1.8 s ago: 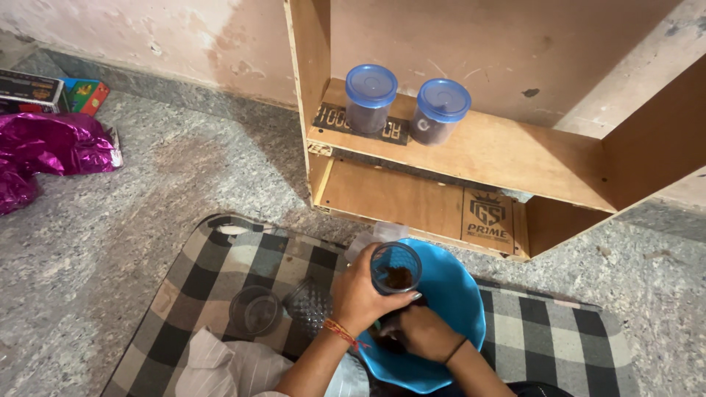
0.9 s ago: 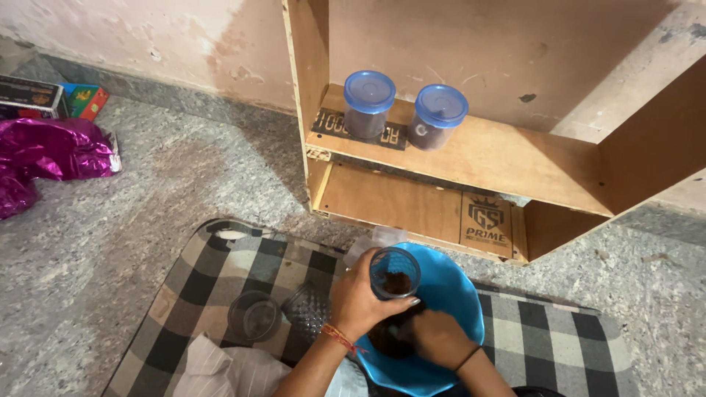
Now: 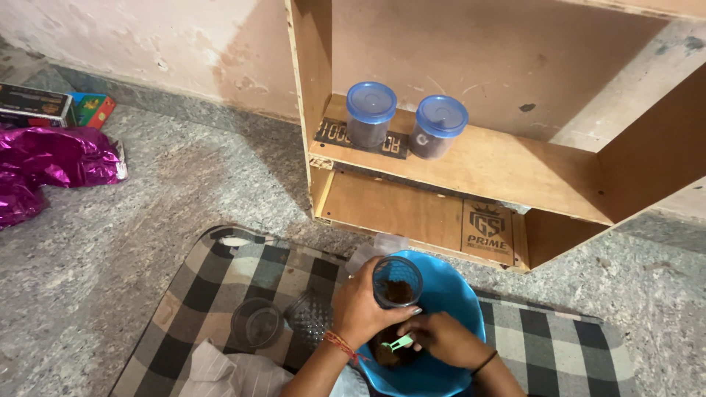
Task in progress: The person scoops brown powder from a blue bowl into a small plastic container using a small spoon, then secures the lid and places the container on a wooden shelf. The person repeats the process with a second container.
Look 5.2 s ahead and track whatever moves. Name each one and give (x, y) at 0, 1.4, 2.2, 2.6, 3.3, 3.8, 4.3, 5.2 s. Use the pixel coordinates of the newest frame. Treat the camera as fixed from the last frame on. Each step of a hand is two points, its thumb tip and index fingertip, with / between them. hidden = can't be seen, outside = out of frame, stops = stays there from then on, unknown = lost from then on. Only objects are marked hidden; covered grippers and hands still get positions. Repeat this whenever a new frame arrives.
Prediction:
clear textured plastic jar: (397, 283) (408, 301) (405, 301) (403, 292) (400, 289) (400, 289) (400, 291) (408, 305)
small green spoon: (398, 343) (449, 296) (432, 289) (458, 285) (417, 325) (393, 349) (399, 352) (437, 293)
left hand: (416, 308)/(384, 258) (415, 333)/(396, 271) (418, 330)/(392, 269) (420, 318)/(389, 263) (419, 315)/(385, 261) (419, 315)/(386, 261) (417, 316)/(385, 262) (417, 338)/(394, 274)
right hand: (419, 339)/(401, 335) (471, 289)/(458, 286) (456, 299)/(450, 287) (481, 287)/(480, 279) (413, 340)/(414, 335) (406, 345)/(397, 340) (416, 344)/(403, 341) (460, 295)/(454, 286)

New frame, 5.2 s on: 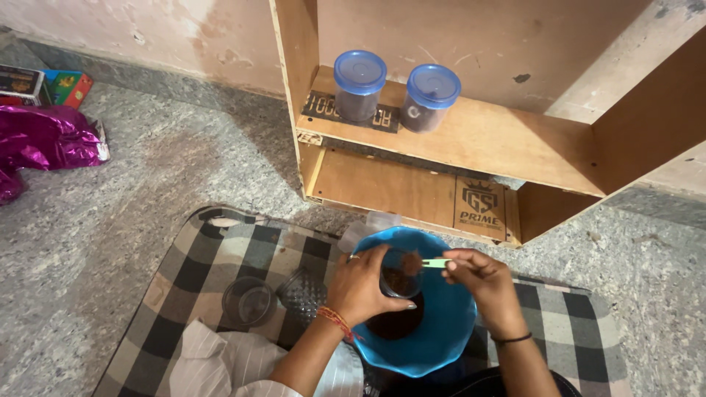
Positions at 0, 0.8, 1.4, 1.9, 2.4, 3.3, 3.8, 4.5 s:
clear textured plastic jar: (399, 276) (397, 272) (388, 255) (389, 257) (389, 258) (395, 263) (401, 272) (399, 268)
small green spoon: (428, 264) (418, 271) (393, 307) (375, 313) (376, 319) (435, 314) (419, 268) (457, 240)
left hand: (409, 307)/(385, 246) (411, 299)/(383, 241) (409, 278)/(377, 232) (409, 281)/(374, 232) (410, 282)/(375, 231) (413, 289)/(381, 237) (412, 303)/(385, 243) (413, 295)/(383, 239)
right hand: (451, 265)/(446, 256) (445, 269)/(440, 261) (413, 304)/(415, 305) (392, 318)/(389, 318) (392, 323)/(384, 319) (458, 309)/(446, 304) (443, 276)/(440, 263) (468, 259)/(467, 247)

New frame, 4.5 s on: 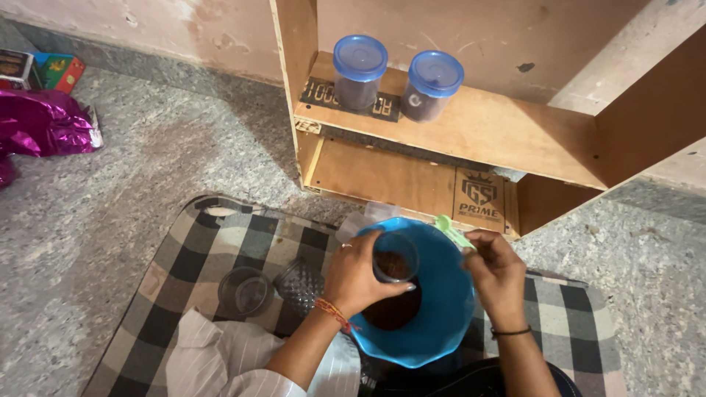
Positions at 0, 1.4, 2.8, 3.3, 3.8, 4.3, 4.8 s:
small green spoon: (453, 233) (374, 317) (416, 246) (428, 242) (401, 299) (383, 318) (379, 312)
left hand: (408, 287)/(379, 230) (408, 277)/(376, 225) (408, 285)/(376, 228) (408, 283)/(376, 228) (405, 273)/(371, 223) stops
right hand: (464, 251)/(464, 239) (390, 328)/(377, 317) (439, 261)/(431, 254) (447, 257)/(439, 242) (415, 300)/(405, 298) (395, 316)/(386, 316) (388, 313)/(374, 308)

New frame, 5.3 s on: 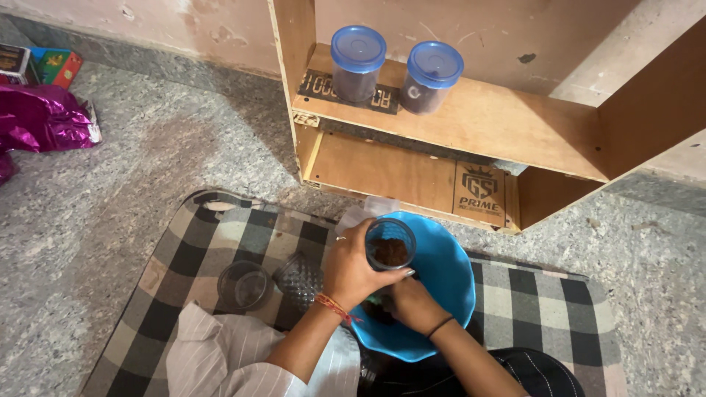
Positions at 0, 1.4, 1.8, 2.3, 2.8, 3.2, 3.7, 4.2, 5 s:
clear textured plastic jar: (389, 246) (401, 266) (399, 262) (391, 248) stops
small green spoon: (376, 300) (439, 254) (417, 249) (447, 238) (394, 310) (389, 310) (382, 311) (378, 308) (372, 304)
left hand: (408, 269)/(374, 217) (408, 296)/(389, 235) (409, 290)/(382, 232) (410, 273)/(381, 222) stops
right hand: (389, 305)/(380, 289) (461, 247)/(450, 241) (438, 260)/(428, 246) (468, 245)/(464, 231) (408, 309)/(400, 310) (393, 317)/(389, 316) (397, 313)/(387, 312) (386, 317)/(377, 316) (390, 310)/(380, 306)

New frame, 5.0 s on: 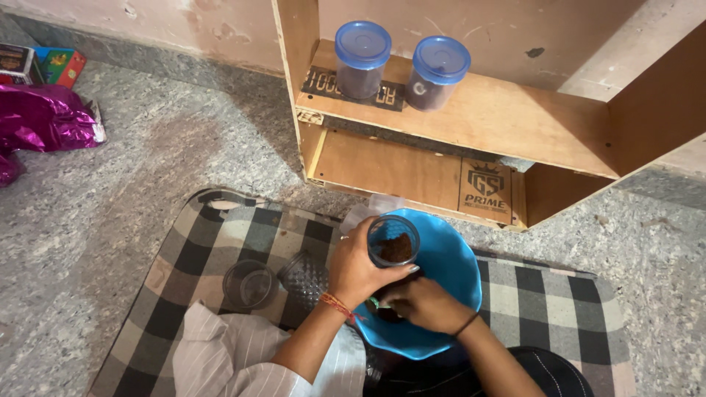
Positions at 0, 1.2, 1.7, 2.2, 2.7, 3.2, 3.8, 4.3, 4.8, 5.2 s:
clear textured plastic jar: (393, 243) (393, 243) (393, 242) (394, 243) (404, 257) (404, 257) (390, 245) (384, 237) (376, 234) (376, 232)
small green spoon: (376, 302) (384, 310) (387, 310) (401, 303) (438, 253) (415, 254) (402, 275) stops
left hand: (414, 268)/(382, 219) (414, 267)/(382, 221) (414, 266)/(382, 219) (412, 266)/(380, 217) (416, 287)/(385, 228) (417, 287)/(384, 229) (408, 268)/(372, 219) (401, 260)/(363, 216) (394, 254)/(357, 210) (393, 254)/(355, 212)
right hand: (394, 307)/(384, 304) (400, 309)/(388, 307) (413, 299)/(393, 299) (419, 289)/(404, 292) (465, 243)/(452, 240) (444, 257)/(435, 246) (463, 256)/(462, 242) (457, 296)/(457, 289) (394, 300)/(394, 282) (429, 320)/(429, 297)

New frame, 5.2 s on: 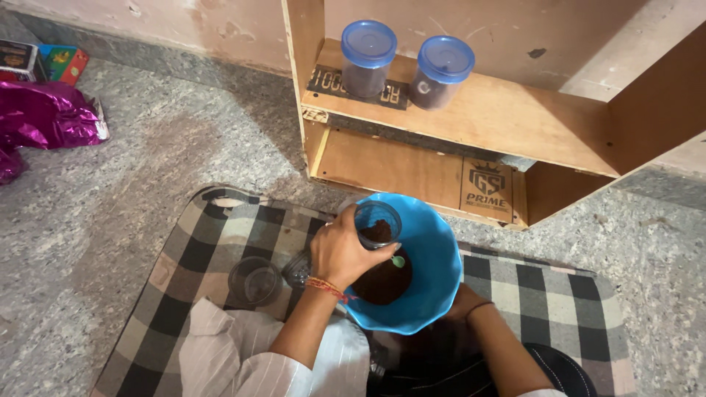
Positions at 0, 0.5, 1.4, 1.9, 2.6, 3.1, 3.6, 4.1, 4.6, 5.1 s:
clear textured plastic jar: (377, 226) (378, 227) (401, 242) (397, 244) (394, 240) (387, 227) (391, 232) (392, 233) (405, 252) (399, 255)
red plastic lid: hidden (472, 284) (459, 221) (468, 211) (469, 219) (504, 292) (484, 311) stops
black jar lid: hidden hidden hidden hidden hidden hidden hidden hidden (444, 244) (422, 252)
left hand: (395, 247)/(357, 206) (395, 249)/(354, 209) (418, 268)/(388, 209) (414, 260)/(393, 214) (414, 261)/(381, 204) (412, 249)/(372, 200) (414, 254)/(379, 205) (415, 258)/(381, 207) (420, 282)/(405, 220) (413, 282)/(405, 222)
right hand: (427, 315)/(427, 293) (471, 284)/(466, 273) (449, 262)/(464, 249) (459, 251)/(468, 233) (470, 260)/(469, 233) (504, 265)/(501, 266) (455, 274)/(458, 269) (473, 256)/(470, 247) (465, 233)/(456, 221) (433, 249)/(431, 229)

